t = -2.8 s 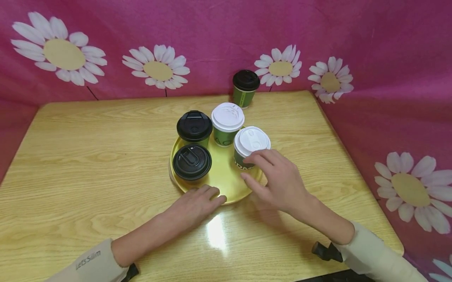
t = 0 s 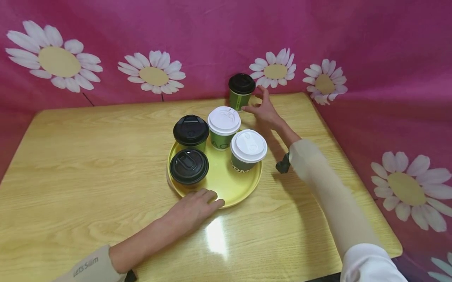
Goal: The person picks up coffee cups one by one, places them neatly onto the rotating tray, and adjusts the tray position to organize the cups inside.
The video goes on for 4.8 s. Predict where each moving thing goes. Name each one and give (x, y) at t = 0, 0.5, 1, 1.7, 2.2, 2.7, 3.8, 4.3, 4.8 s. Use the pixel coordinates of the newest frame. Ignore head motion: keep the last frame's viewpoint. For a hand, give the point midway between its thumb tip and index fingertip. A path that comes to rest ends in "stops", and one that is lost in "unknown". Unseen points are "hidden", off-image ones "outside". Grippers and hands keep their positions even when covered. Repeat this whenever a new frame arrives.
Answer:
green coffee cup with black lid: (241, 91) (241, 91) (241, 91) (240, 92) (249, 91) (254, 94) (266, 105) (275, 109) (283, 113)
right hand: (253, 98) (246, 98) (245, 96) (243, 94) (251, 92) (257, 95) (267, 106) (276, 110) (282, 113)

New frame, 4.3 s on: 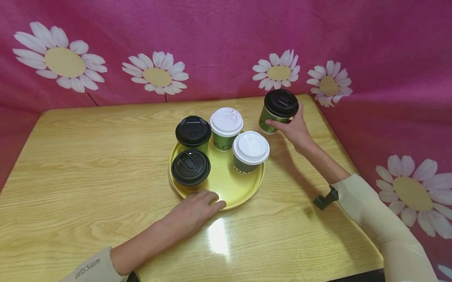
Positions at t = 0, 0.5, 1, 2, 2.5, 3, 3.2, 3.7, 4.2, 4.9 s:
green coffee cup with black lid: (278, 110) (286, 115) (286, 123) (293, 140) (293, 146) (292, 157) (289, 163) (284, 170) (272, 176) (249, 182)
right hand: (279, 111) (285, 115) (285, 123) (291, 141) (291, 148) (291, 158) (288, 165) (282, 173) (271, 177) (250, 183)

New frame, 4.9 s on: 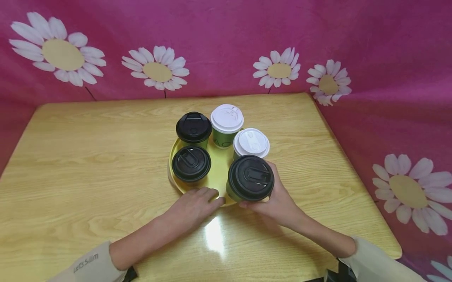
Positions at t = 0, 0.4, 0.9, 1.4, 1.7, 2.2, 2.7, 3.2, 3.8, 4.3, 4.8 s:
green coffee cup with black lid: (250, 179) (246, 178) (238, 177) (233, 178) stops
left hand: (217, 200) (219, 201) (219, 202) (218, 206) (221, 206) (221, 198) (224, 191) (232, 190) (236, 187) stops
right hand: (250, 180) (247, 178) (239, 176) (235, 177) stops

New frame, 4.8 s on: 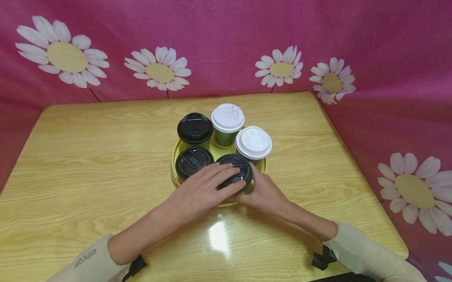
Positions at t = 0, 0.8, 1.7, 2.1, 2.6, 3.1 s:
left hand: (239, 184) (239, 185) (239, 189) (231, 188) (213, 181) (199, 166)
right hand: (234, 178) (236, 178) (251, 181) (263, 174) (274, 164) (278, 154)

